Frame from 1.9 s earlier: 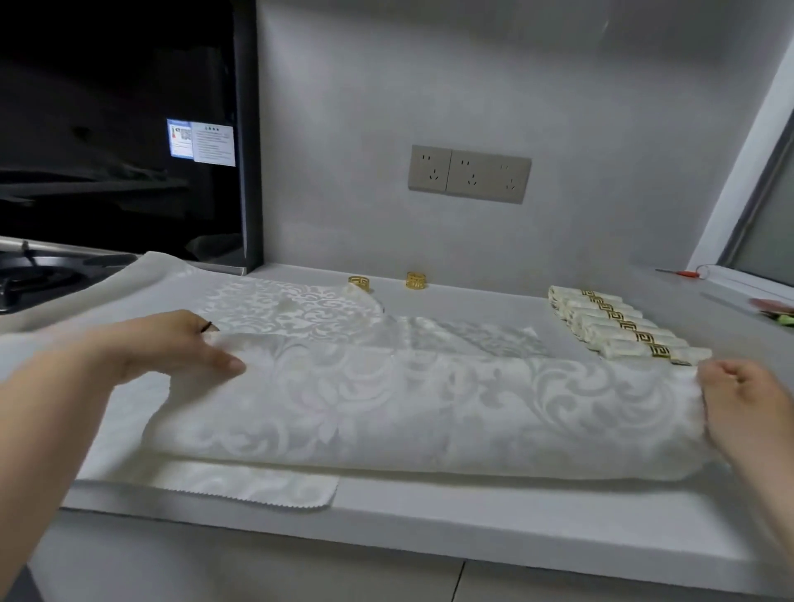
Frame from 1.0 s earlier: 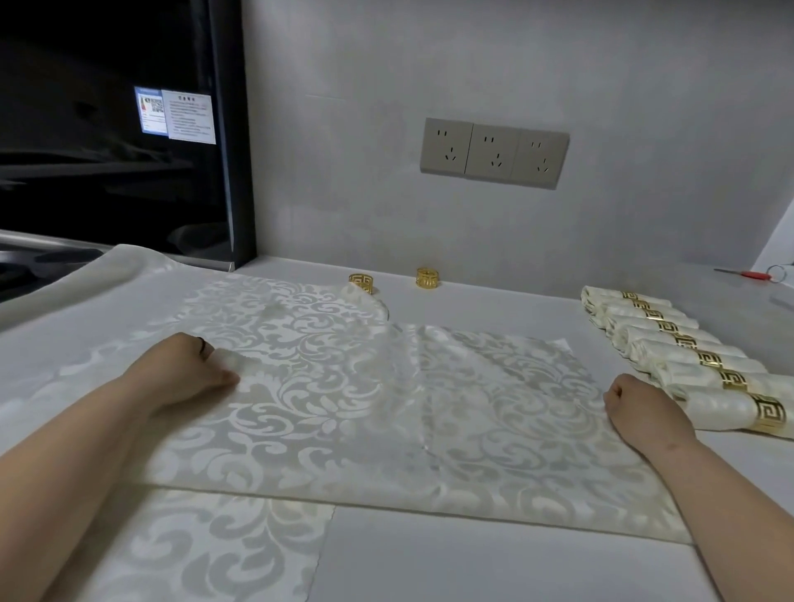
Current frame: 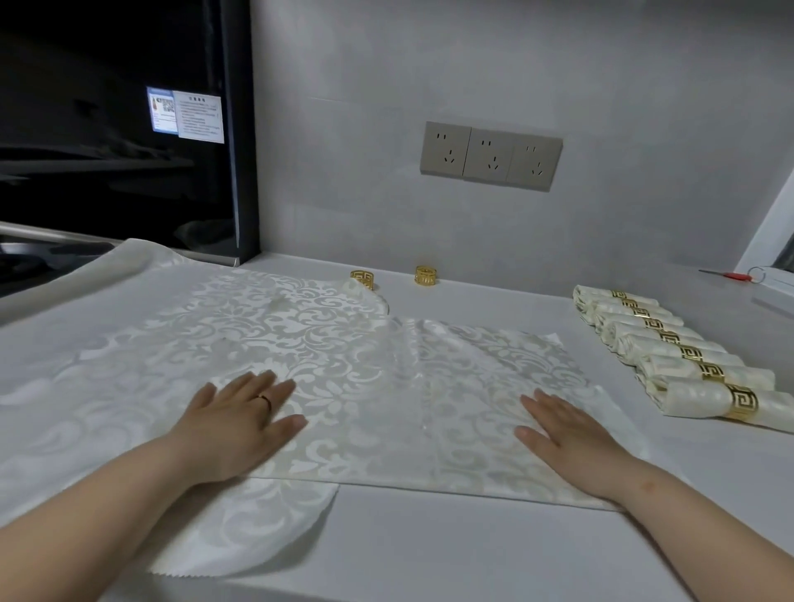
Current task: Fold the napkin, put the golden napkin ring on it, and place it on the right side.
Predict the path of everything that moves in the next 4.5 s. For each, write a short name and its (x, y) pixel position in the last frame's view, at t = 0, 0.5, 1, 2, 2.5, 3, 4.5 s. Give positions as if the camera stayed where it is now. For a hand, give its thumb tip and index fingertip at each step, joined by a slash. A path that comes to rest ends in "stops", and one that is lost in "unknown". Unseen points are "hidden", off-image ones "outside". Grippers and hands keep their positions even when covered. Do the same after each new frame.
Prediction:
cream patterned cloth napkin: (419, 400) (416, 396) (409, 394) (418, 407) (418, 389) (422, 408) (419, 428)
left hand: (309, 413)/(301, 368) (356, 415)/(356, 364) (335, 397)/(361, 359) (360, 415)/(370, 364) (341, 393)/(362, 355) (291, 400)/(295, 296) (393, 402)/(377, 361)
right hand: (497, 421)/(512, 385) (462, 336)/(462, 328) (435, 311)/(432, 309) (438, 330)/(440, 315) (447, 309)/(450, 310) (478, 368)/(481, 375) (520, 449)/(518, 448)

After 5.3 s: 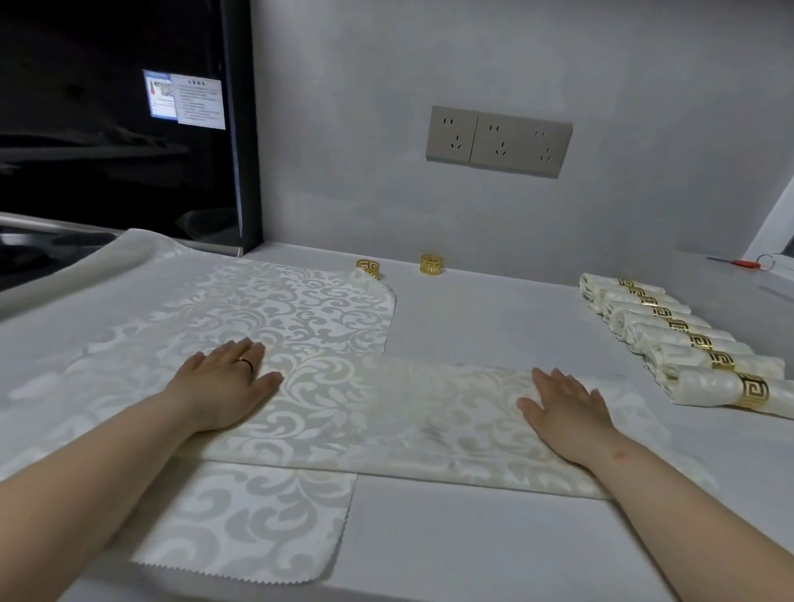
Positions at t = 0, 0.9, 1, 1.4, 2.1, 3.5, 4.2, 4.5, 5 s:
cream patterned cloth napkin: (403, 420) (449, 412) (455, 410) (450, 417) (533, 461) (619, 516) (641, 535) stops
left hand: (280, 370)/(265, 336) (261, 354)/(250, 346) (251, 364)/(253, 362) (274, 338)/(223, 334) (536, 278)/(533, 318) (511, 531)/(539, 517) (476, 419)/(466, 384) (480, 423)/(474, 385) (523, 570)/(486, 424)
right hand: (520, 393)/(530, 359) (359, 424)/(370, 370) (358, 423)/(369, 369) (335, 433)/(351, 375) (535, 267)/(519, 298) (645, 493)/(723, 517) (486, 420)/(496, 389) (586, 452)/(607, 421) (498, 474)/(498, 416)

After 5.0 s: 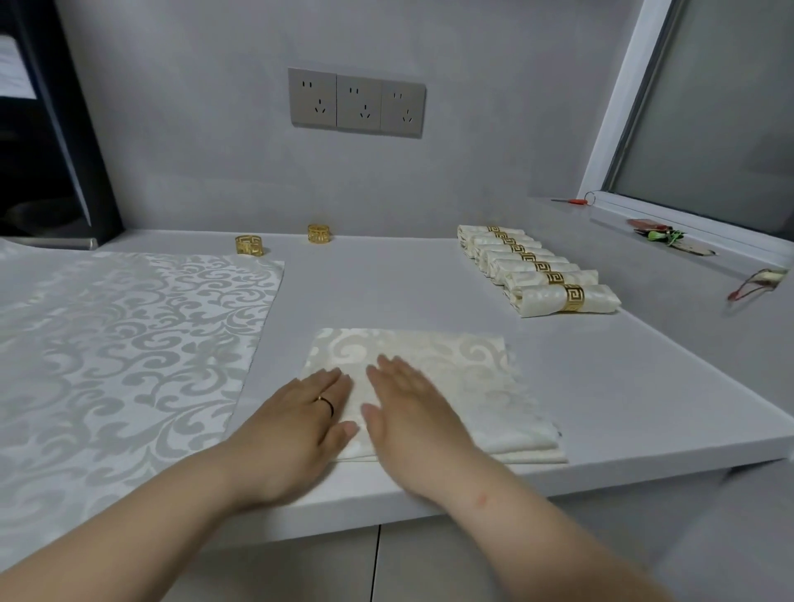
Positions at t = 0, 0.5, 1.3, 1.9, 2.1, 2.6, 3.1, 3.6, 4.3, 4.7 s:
cream patterned cloth napkin: (428, 385) (430, 405) (374, 409) (359, 450) (359, 431) (360, 402) (357, 394) (360, 374) (356, 361) (363, 351)
left hand: (354, 444)/(357, 358) (406, 469)/(400, 447) (315, 520)/(330, 483) (302, 504)/(321, 491) (302, 442)/(292, 471) (306, 411)/(286, 413) (312, 457)/(303, 455) (295, 379)/(303, 391) (304, 420)/(310, 389) (309, 374)/(319, 339)
right hand: (363, 393)/(365, 348) (517, 497)/(477, 380) (343, 528)/(344, 505) (464, 472)/(448, 470) (452, 441)/(471, 483) (445, 402)/(461, 402) (441, 436)/(436, 451) (437, 375)/(431, 386) (424, 411)/(420, 393) (432, 377)/(424, 370)

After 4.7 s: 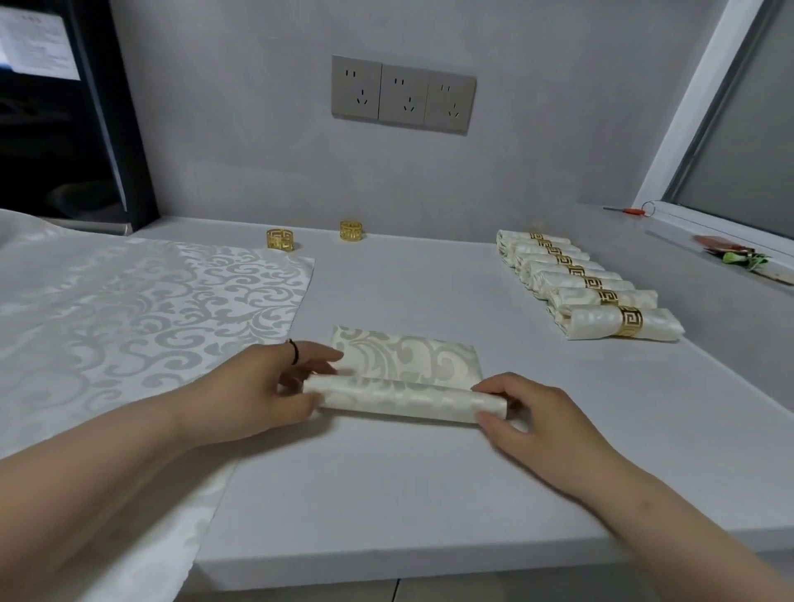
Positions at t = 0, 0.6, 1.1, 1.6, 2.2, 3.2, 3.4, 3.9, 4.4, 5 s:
cream patterned cloth napkin: (404, 387) (404, 367) (404, 364) (393, 410) (417, 399) (419, 392) (436, 394) (335, 348) (281, 299) (280, 295)
left hand: (337, 395)/(349, 356) (347, 322)/(336, 321) (337, 368)/(362, 322) (318, 379)/(320, 384) (404, 425)/(403, 419) (444, 391)/(439, 343) (459, 398)/(449, 360) (401, 335)/(392, 315) (319, 282)/(314, 276) (322, 283)/(311, 278)
right hand: (472, 408)/(465, 401) (475, 354)/(477, 339) (462, 381)/(446, 351) (465, 394)/(462, 385) (452, 367)/(462, 367) (452, 398)/(452, 387) (452, 396)/(458, 387) (453, 311)/(451, 314) (366, 253)/(363, 243) (361, 232)/(353, 234)

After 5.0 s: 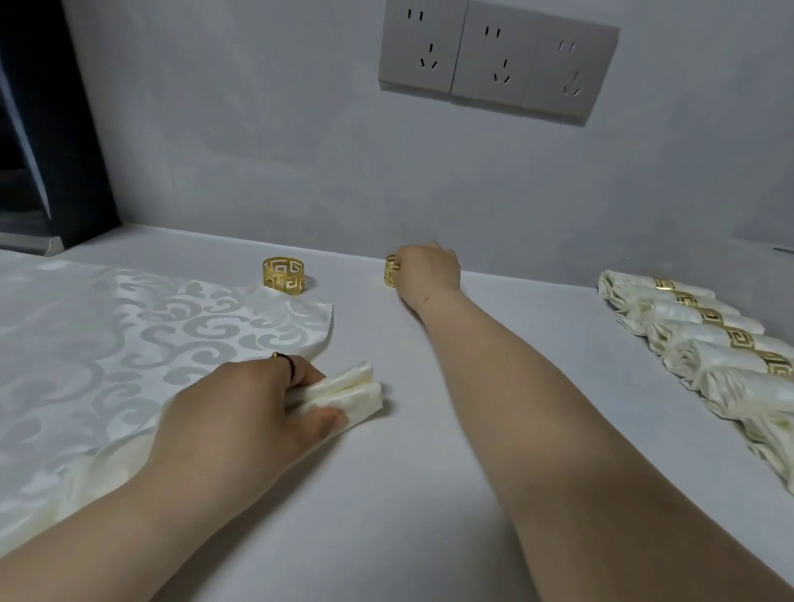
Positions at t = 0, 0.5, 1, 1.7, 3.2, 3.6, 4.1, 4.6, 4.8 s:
cream patterned cloth napkin: (261, 422) (253, 447) (269, 547) (310, 568) outside outside outside outside (453, 578)
golden napkin ring: (393, 271) (517, 413) outside (598, 599) outside outside outside outside outside
left hand: (348, 388)/(327, 383) (368, 409)/(353, 371) (408, 517)/(385, 459) (424, 493)/(413, 507) outside/(511, 545) outside outside/(507, 508) outside/(506, 525) (489, 601)/(467, 510)
right hand: (411, 268)/(396, 268) (513, 402)/(504, 402) (563, 567)/(567, 448) (536, 565)/(546, 470) (525, 599)/(569, 517) outside/(557, 552) outside/(491, 519) (533, 524)/(561, 575) (582, 518)/(613, 564)

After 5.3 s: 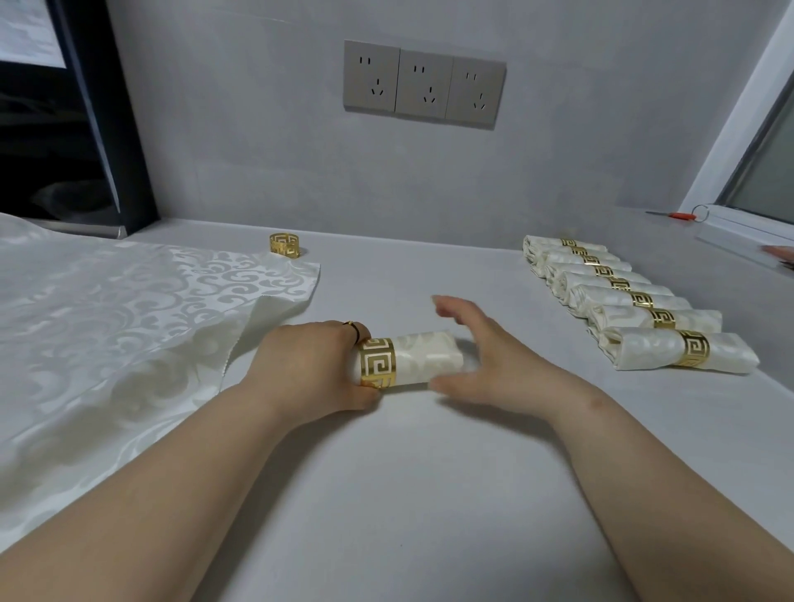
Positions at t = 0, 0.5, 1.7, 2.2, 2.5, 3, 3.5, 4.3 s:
cream patterned cloth napkin: (370, 362) (374, 369) (385, 401) (634, 390) (726, 401) (726, 371) (744, 374) (757, 404)
golden napkin ring: (377, 362) (382, 367) (391, 401) (641, 390) (732, 401) (733, 371) (756, 375) (781, 406)
left hand: (388, 371)/(381, 334) (388, 378)/(377, 339) (315, 408)/(315, 341) (539, 384)/(528, 330) (650, 394)/(628, 348) (659, 371)/(634, 337) (682, 372)/(634, 326) (108, 585)/(106, 555)
right hand: (426, 374)/(423, 307) (418, 354)/(401, 334) (453, 404)/(447, 344) (679, 401)/(671, 348) (784, 419)/(770, 381) (779, 379)/(767, 362) outside (410, 429)/(394, 405)

